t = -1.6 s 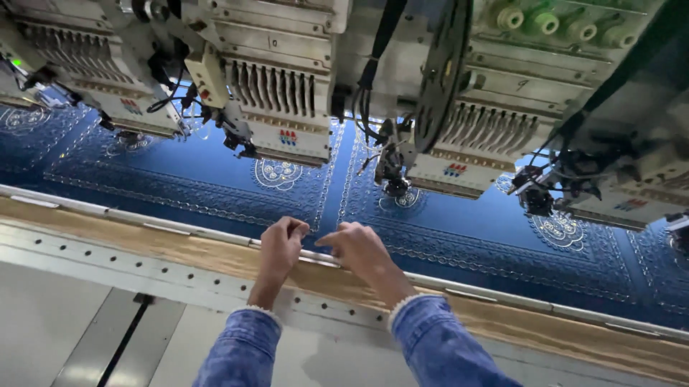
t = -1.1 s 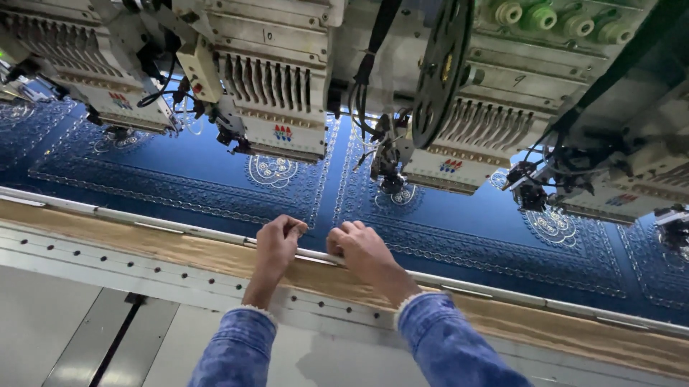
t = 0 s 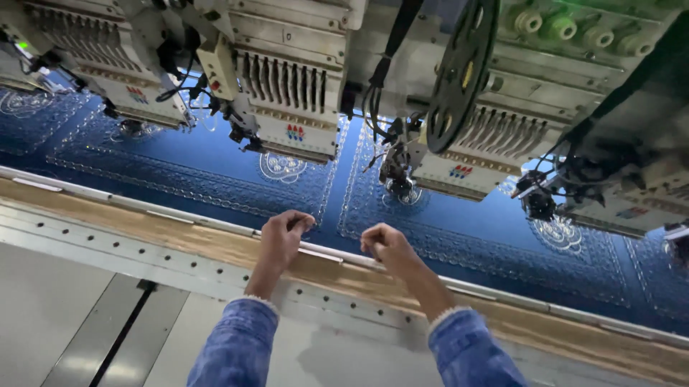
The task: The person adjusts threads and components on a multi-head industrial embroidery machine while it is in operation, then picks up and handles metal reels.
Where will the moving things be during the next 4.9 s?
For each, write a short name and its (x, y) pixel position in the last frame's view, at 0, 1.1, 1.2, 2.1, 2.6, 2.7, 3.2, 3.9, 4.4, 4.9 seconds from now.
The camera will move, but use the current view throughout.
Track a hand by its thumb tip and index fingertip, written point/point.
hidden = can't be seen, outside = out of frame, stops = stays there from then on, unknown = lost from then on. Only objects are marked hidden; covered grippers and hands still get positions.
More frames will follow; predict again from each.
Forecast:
thin white thread: (315, 227) (314, 225) (314, 223) (319, 221) (402, 314) (422, 354) outside outside (479, 341) (451, 274)
left hand: (307, 220)/(313, 219) (305, 213)/(307, 210) (306, 211)/(309, 209) (310, 219)/(316, 216) (405, 328)/(409, 312) (418, 366)/(420, 343) outside outside (479, 300)/(449, 338) (444, 277)/(446, 276)
right hand: (372, 249)/(360, 239) (334, 233)/(338, 234) (339, 235)/(338, 234) (365, 251)/(351, 243) (407, 314)/(408, 303) (430, 355)/(425, 346) outside outside (492, 339)/(487, 360) (461, 267)/(454, 276)

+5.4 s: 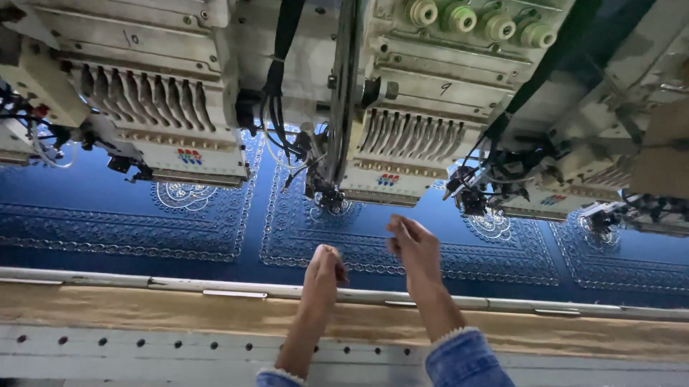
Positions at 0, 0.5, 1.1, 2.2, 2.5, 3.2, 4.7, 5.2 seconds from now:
thin white thread: (391, 221) (395, 225) (397, 247) (387, 215) (391, 238) (393, 247) (433, 303) outside
left hand: (331, 256)/(339, 263) (345, 249)/(351, 269) (372, 243)/(373, 244) (369, 243)/(372, 243) (393, 242)/(396, 242) (384, 255)/(395, 255) (444, 309)/(438, 312) outside
right hand: (394, 219)/(390, 217) (400, 232)/(398, 236) (401, 251)/(397, 246) (393, 224)/(388, 221) (401, 276)/(392, 276) (396, 193)/(398, 195) (433, 320)/(434, 271) outside

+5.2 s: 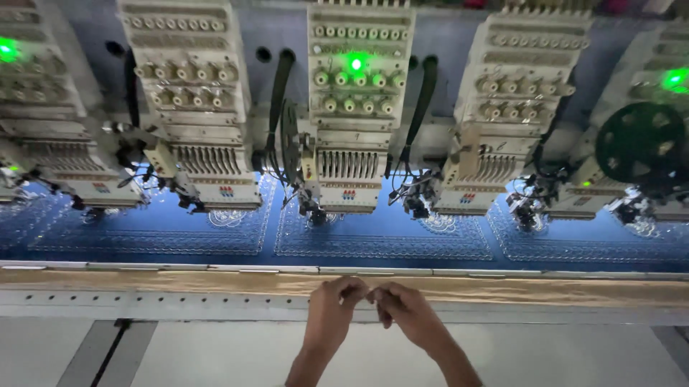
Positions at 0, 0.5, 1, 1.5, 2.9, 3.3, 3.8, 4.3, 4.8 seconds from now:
thin white thread: (369, 292) outside outside outside hidden hidden hidden hidden hidden
left hand: (361, 290)/(367, 299) outside/(422, 386) outside outside unknown
right hand: (380, 294)/(373, 303) outside outside outside unknown

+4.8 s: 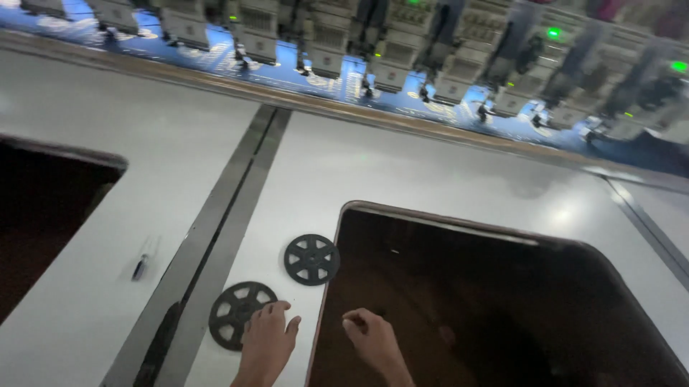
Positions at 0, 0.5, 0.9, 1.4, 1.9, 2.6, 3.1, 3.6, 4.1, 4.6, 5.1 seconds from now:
black spoked reel: (311, 259) (308, 265) (299, 274) (296, 296) (316, 310) hidden hidden hidden hidden hidden hidden
left hand: (299, 318)/(291, 309) (329, 299)/(309, 267) (300, 279)/(294, 276) (285, 304)/(283, 307) outside outside outside unknown
right hand: (346, 322)/(343, 321) (360, 284)/(357, 287) (337, 268)/(335, 270) (334, 278)/(331, 277) (234, 367)/(220, 346) outside outside outside outside outside outside

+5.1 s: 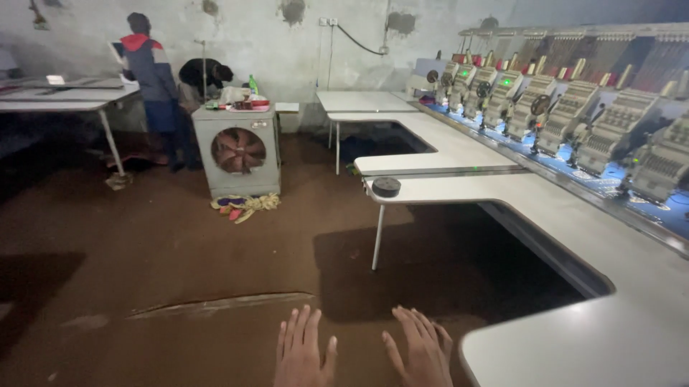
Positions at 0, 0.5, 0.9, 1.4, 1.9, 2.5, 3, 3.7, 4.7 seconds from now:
left hand: (332, 339)/(316, 312) (324, 360)/(318, 329) (336, 198)/(339, 184) (380, 135)/(381, 129) (418, 120)/(422, 118) (477, 127)/(481, 126) (531, 129)/(535, 129) (624, 156)/(628, 157) (638, 164)/(631, 166)
right hand: (388, 336)/(394, 311) (391, 357)/(396, 331) (371, 199)/(376, 190) (398, 141)/(403, 139) (426, 129)/(432, 128) (481, 137)/(487, 138) (532, 139)/(537, 142) (638, 161)/(639, 161) (646, 164)/(643, 164)

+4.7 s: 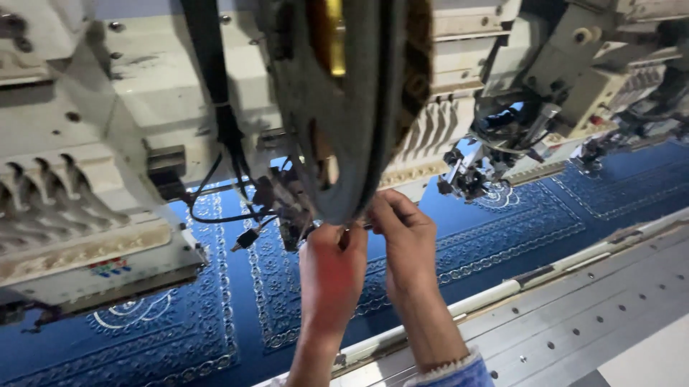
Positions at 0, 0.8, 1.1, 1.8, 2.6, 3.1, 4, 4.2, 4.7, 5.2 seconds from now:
thin needle thread: (364, 226) (378, 258) (392, 265) (377, 239) (371, 230) (367, 228) stops
left hand: (354, 223)/(350, 252) (398, 257)/(395, 282) (390, 262)/(397, 279) (366, 246)/(369, 257) (360, 236)/(367, 237) (367, 236)/(367, 240) (358, 235)/(368, 237) (356, 233)/(369, 235) stops
right hand: (371, 200)/(368, 209) (402, 299)/(368, 247) (386, 281)/(392, 286) (386, 234)/(385, 238) (379, 214)/(380, 215) (375, 219)/(375, 219) (375, 217)/(375, 221) (373, 217)/(375, 221) (376, 218)/(375, 221) (369, 221)/(369, 224)

